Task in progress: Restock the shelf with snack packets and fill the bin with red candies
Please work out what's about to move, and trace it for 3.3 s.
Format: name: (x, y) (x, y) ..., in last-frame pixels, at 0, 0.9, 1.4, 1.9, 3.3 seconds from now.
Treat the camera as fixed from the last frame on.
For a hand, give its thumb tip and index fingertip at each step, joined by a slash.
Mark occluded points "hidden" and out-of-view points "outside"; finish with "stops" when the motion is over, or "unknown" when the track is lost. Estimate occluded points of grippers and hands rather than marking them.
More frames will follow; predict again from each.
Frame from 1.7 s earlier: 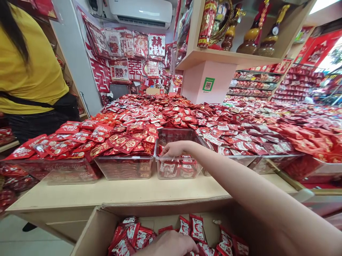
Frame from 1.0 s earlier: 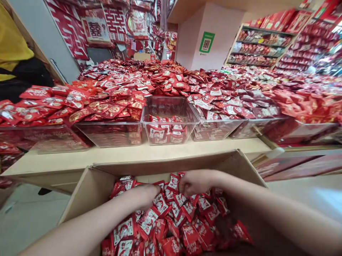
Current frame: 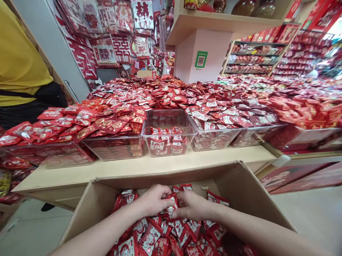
red and white candy packet: (172, 203) (179, 192) (172, 127) (169, 130) (167, 131)
left hand: (174, 201)/(170, 203) (176, 213)/(178, 207) (170, 211)/(172, 205) (168, 211)/(172, 207) (169, 214)/(170, 209)
right hand: (174, 218)/(179, 209) (185, 197)/(185, 191) (176, 130)/(174, 125) (173, 143)/(174, 140) (174, 140)/(173, 141)

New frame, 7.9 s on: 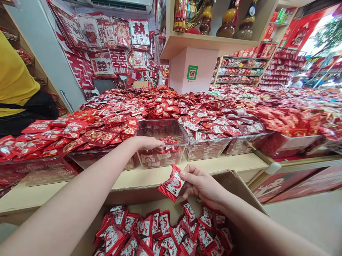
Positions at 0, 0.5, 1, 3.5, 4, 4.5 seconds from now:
red and white candy packet: (173, 183) (158, 252) (156, 249) (164, 143) (163, 142) (166, 142)
right hand: (182, 172)/(186, 177) outside outside/(154, 244) (175, 145)/(169, 148) (169, 144)/(171, 143) (171, 136)/(168, 135)

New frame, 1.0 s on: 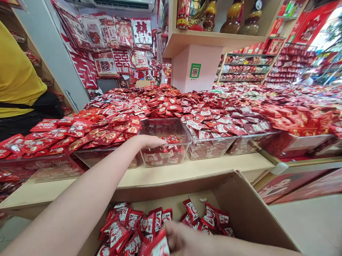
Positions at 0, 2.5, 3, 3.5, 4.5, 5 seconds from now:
red and white candy packet: (159, 246) (166, 141) stops
right hand: outside/(157, 241) (177, 144)/(171, 147) (172, 142)/(174, 142) (173, 135)/(171, 134) (182, 142)/(177, 143) (182, 139)/(178, 139)

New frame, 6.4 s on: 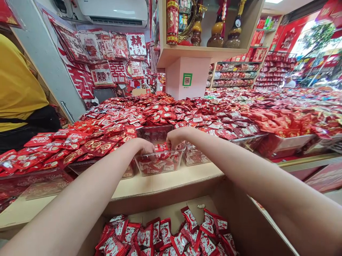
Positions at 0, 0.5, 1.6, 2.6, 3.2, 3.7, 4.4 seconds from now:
right hand: (177, 152)/(172, 151) (167, 152)/(164, 150) (174, 159)/(173, 152) (168, 160)/(165, 157) (166, 159)/(165, 158) (162, 161)/(164, 159) unknown

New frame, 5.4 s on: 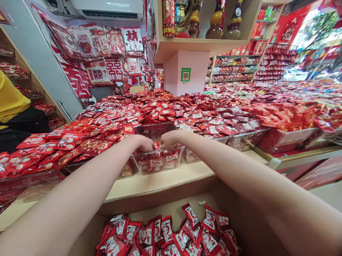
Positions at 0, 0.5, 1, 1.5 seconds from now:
left hand: (154, 160)/(156, 159) (154, 146)/(157, 146) (146, 190)/(151, 188) (148, 255)/(154, 243)
right hand: (161, 151)/(166, 150) (158, 143)/(159, 142) (167, 217)/(166, 217) outside/(169, 239)

